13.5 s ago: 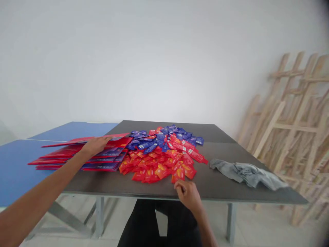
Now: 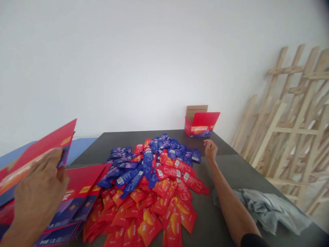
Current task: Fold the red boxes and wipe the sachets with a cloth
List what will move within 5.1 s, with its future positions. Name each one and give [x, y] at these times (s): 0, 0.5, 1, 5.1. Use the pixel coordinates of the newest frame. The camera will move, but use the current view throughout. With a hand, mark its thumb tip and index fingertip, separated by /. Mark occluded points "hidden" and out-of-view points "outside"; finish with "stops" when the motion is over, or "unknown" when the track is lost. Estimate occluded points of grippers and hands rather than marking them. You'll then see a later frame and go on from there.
red cardboard box: [33, 163] [141, 148] [149, 142] [155, 159]
left hand: [69, 169]/[64, 144] [170, 170]/[183, 154] [163, 163]/[164, 145] [136, 141]/[140, 144]
right hand: [207, 140]/[202, 142] [172, 145]/[161, 150] unknown

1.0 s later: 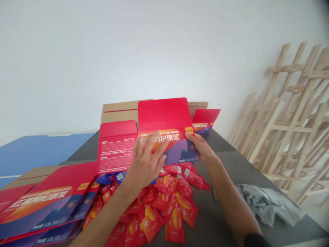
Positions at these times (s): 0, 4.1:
red cardboard box: [152, 137] [156, 155]
left hand: [166, 159]/[167, 140] [137, 136]/[140, 140]

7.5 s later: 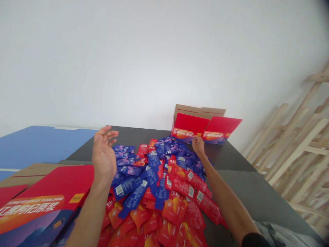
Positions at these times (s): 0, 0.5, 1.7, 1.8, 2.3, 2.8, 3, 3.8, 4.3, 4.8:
red cardboard box: [36, 202] [36, 202] [36, 202] [36, 202] [36, 202] [36, 202] [36, 202] hidden hidden [152, 163]
left hand: [102, 133]/[109, 129] [103, 134]/[109, 130] [105, 133]/[115, 131] [104, 133]/[114, 132] [106, 133]/[115, 133] [113, 135]/[118, 135] [115, 138]/[120, 138] unknown
right hand: [195, 140]/[193, 135] [185, 137]/[182, 133] [166, 145]/[167, 141] [165, 145]/[167, 140] [158, 150]/[159, 145] [172, 147]/[173, 144] [174, 147]/[174, 143] [193, 140]/[188, 139] [168, 155]/[159, 158] [155, 199]/[139, 154]

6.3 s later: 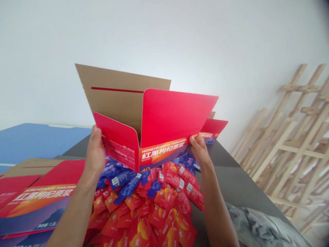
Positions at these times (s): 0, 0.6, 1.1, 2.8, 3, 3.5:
red cardboard box: [149, 127] [135, 139] [117, 151] [154, 169] [149, 167] [152, 161]
right hand: [189, 136]/[185, 129] [169, 147]/[168, 129] [159, 169]/[154, 162] [145, 177]/[143, 176] [152, 166]/[143, 166] [189, 187]/[177, 171]

